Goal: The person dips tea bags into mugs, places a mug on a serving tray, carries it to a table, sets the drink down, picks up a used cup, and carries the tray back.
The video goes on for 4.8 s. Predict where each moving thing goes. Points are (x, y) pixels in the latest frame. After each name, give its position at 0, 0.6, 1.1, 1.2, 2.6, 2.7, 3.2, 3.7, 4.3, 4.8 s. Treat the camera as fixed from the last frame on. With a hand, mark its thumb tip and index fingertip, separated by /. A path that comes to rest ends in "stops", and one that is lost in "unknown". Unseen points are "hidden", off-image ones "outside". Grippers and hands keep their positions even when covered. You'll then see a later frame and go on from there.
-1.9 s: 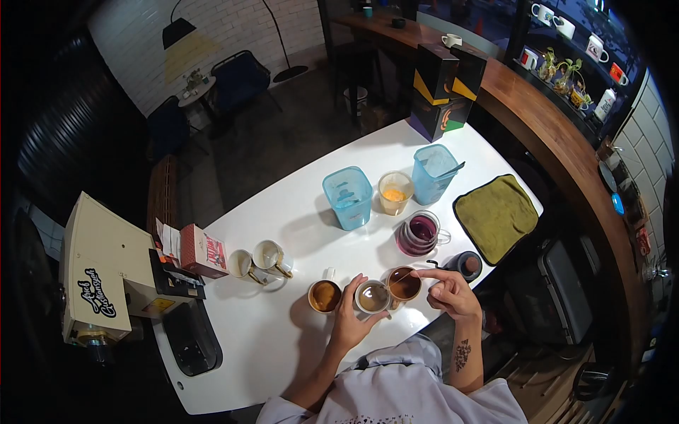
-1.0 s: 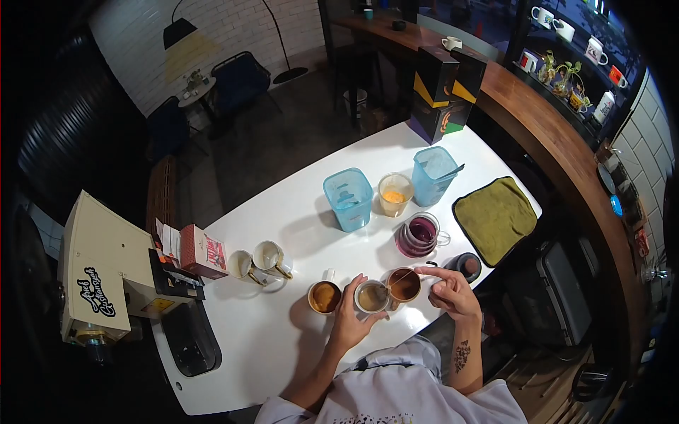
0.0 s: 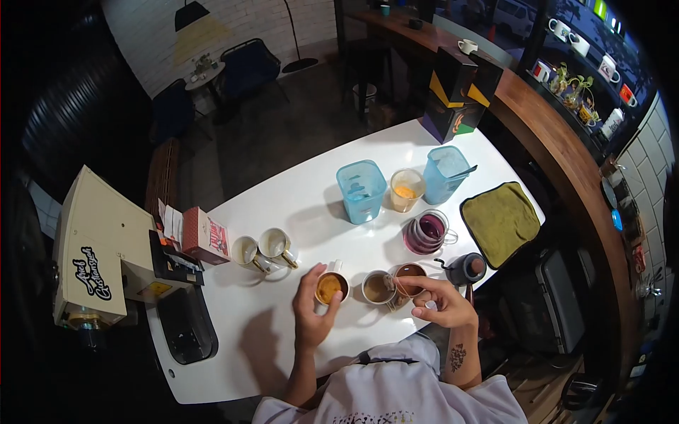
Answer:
white mug with white handle: (331, 287) (331, 288) (331, 289) (331, 289) (338, 293) (338, 293) (338, 293) (334, 292) (314, 298) (285, 310)
tea bag with string and tag: (388, 284) (382, 282) (377, 279) (377, 279) (333, 292) (329, 293) (331, 294) (329, 294) (308, 302) (280, 313)
left hand: (340, 294)/(321, 266) (347, 300)/(316, 268) (347, 300)/(316, 269) (347, 301)/(317, 270) (353, 309)/(321, 273) (353, 310)/(319, 272) (355, 310)/(320, 272) (347, 309)/(317, 273) (328, 314)/(300, 283) (299, 324)/(268, 296)
right hand: (412, 315)/(398, 282) (413, 310)/(399, 274) (412, 307)/(401, 272) (411, 307)/(399, 273) (363, 316)/(346, 282) (357, 316)/(341, 288) (349, 339)/(340, 326) (364, 340)/(353, 323) (354, 338)/(340, 314) (335, 344)/(324, 329)

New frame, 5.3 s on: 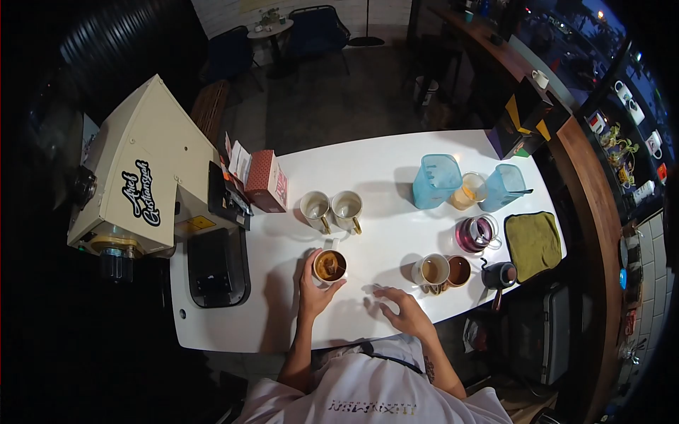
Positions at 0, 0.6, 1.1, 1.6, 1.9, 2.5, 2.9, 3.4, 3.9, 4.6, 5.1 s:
white mug with white handle: (330, 265) (299, 264) (275, 265) (275, 265) (281, 265) (320, 269) stops
brown ceramic mug: (457, 271) (457, 271) (457, 271) (457, 271) (457, 271) (457, 271) (457, 271) (457, 271) (458, 272) (470, 311) (477, 415)
tea bag with string and tag: (330, 266) (299, 263) (275, 265) (276, 264) (282, 265) (320, 269) (321, 270) (321, 270) (321, 270) (321, 270) hidden
left hand: (344, 280)/(320, 250) (315, 277)/(287, 251) (292, 274)/(261, 254) (292, 274)/(264, 254) (297, 276)/(267, 253) (333, 286)/(308, 253) (376, 291)/(372, 261) (422, 295)/(421, 256) (424, 285)/(428, 251) (433, 313)/(429, 277) (473, 390)/(475, 386)
right hand: (382, 307)/(377, 294) (366, 302)/(357, 290) (374, 294)/(365, 286) (435, 279)/(451, 256) (425, 287)/(453, 256) (425, 289)/(455, 258) (457, 299)/(490, 274) (452, 290)/(464, 287) (441, 288)/(435, 286) (457, 329)/(448, 329) (458, 423)/(455, 418)

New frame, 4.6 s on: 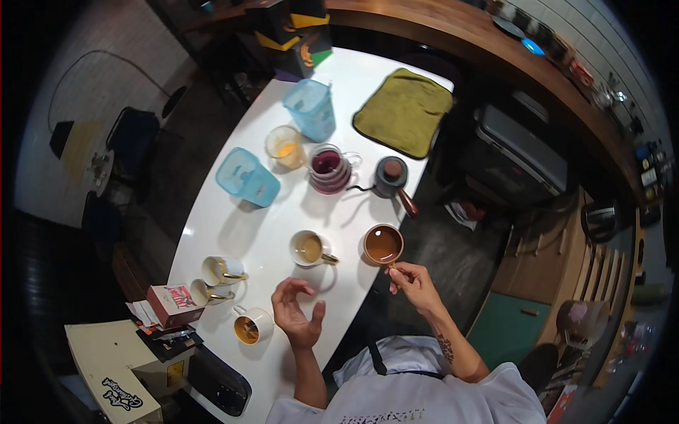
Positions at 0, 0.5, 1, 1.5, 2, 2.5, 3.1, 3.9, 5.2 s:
brown ceramic mug: (383, 245) (510, 306) (547, 372) (535, 388) (534, 385) outside outside outside (161, 401)
round dark serving tray: (539, 365) (539, 365) (539, 365) (530, 378) (527, 384) outside outside outside (160, 404)
left hand: (323, 301)/(287, 277) (479, 292)/(482, 282) (527, 357)/(526, 345) (528, 354)/(515, 359) (514, 363)/(503, 369) outside outside outside (149, 405)/(158, 409)
right hand: (390, 271)/(384, 275) (499, 328)/(492, 326) (536, 382)/(532, 379) (524, 395)/(522, 392) (522, 398)/(517, 396) (503, 423)/(506, 417) outside outside (173, 396)/(177, 390)

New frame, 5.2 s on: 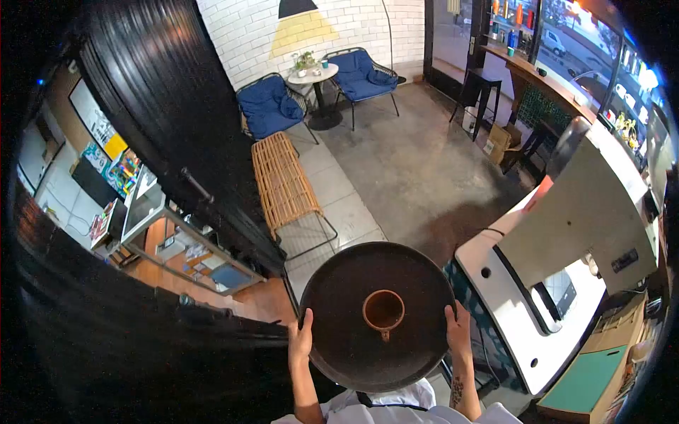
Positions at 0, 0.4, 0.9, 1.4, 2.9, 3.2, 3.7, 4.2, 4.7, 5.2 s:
brown ceramic mug: (383, 311) (384, 222) (392, 140) (400, 94) (340, 51) (328, 61) (312, 61) (305, 67) (301, 69) (304, 51)
round dark serving tray: (378, 316) (381, 226) (388, 149) (397, 99) (340, 54) (327, 64) (313, 63) (306, 68) (302, 71) (308, 69)
teal paper cup: (325, 64) (325, 64) (325, 64) (325, 64) (325, 64) (325, 64) (325, 64) (324, 66) (319, 71) (313, 56)
left hand: (307, 305)/(311, 324) (328, 207)/(326, 224) (347, 136)/(343, 148) (365, 91)/(363, 100) (321, 57)/(324, 65) (308, 63)/(312, 71) (297, 62)/(299, 68) (291, 65)/(293, 72) stops
right hand: (450, 307)/(453, 302) (442, 237)/(442, 235) (433, 153)/(436, 158) (432, 102)/(438, 109) (355, 47)/(355, 51) (344, 48)/(342, 53) (329, 63)/(330, 64) (322, 69)/(325, 65) (320, 73)/(321, 69) (306, 55)/(305, 52)

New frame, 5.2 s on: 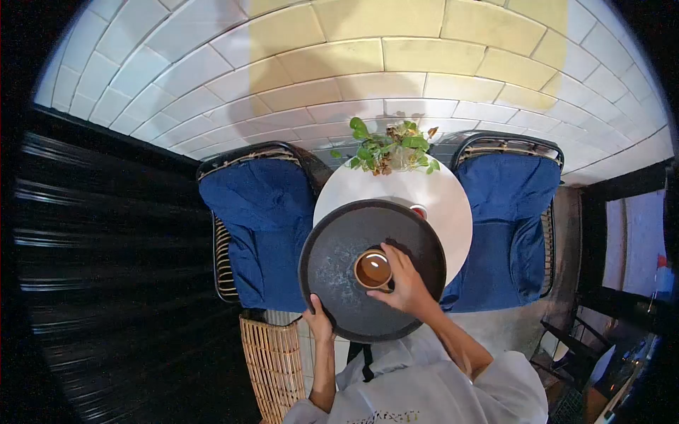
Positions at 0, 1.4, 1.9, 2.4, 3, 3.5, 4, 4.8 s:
brown ceramic mug: (373, 269) (443, 220) (443, 228) (443, 228) (443, 228) (443, 228) hidden hidden
round dark serving tray: (372, 270) (352, 289) (353, 298) (380, 321) (454, 423) outside (526, 419) (539, 383)
teal paper cup: (418, 213) (418, 213) (417, 223) (443, 388) outside outside outside (563, 380)
left hand: (310, 295)/(317, 293) (300, 320)/(311, 318) (302, 327)/(309, 324) (320, 332)/(328, 329) (440, 411)/(424, 390) outside/(483, 416) (538, 406)/(529, 397) (549, 377)/(532, 380)
right hand: (371, 290)/(382, 247) (430, 228)/(449, 202) (413, 234)/(418, 210) (429, 351)/(452, 334) outside outside outside (554, 375)/(553, 380)

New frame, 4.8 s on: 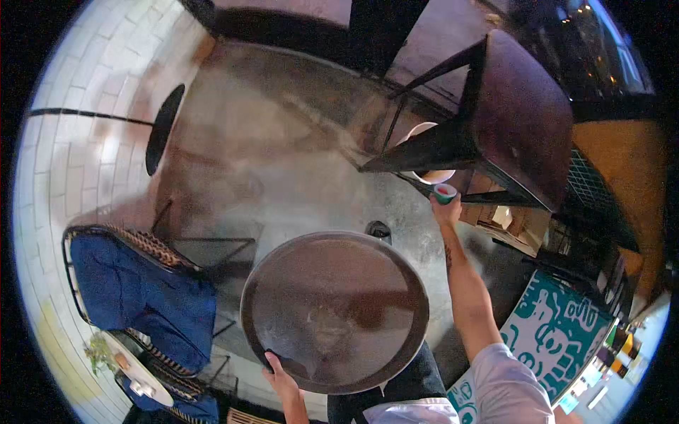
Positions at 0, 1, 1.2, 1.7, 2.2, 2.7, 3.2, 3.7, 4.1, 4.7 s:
round dark serving tray: (335, 313) (350, 302) (364, 323) (453, 412) outside outside outside outside outside outside
teal paper cup: (445, 194) (472, 222) (484, 316) outside outside outside outside outside outside outside
left hand: (263, 350)/(266, 359) (282, 330)/(286, 332) (287, 333)/(274, 325) (457, 406)/(440, 386) outside outside outside outside outside outside
right hand: (431, 194)/(449, 190) (459, 227)/(472, 211) (460, 328)/(480, 304) outside outside outside outside outside outside outside

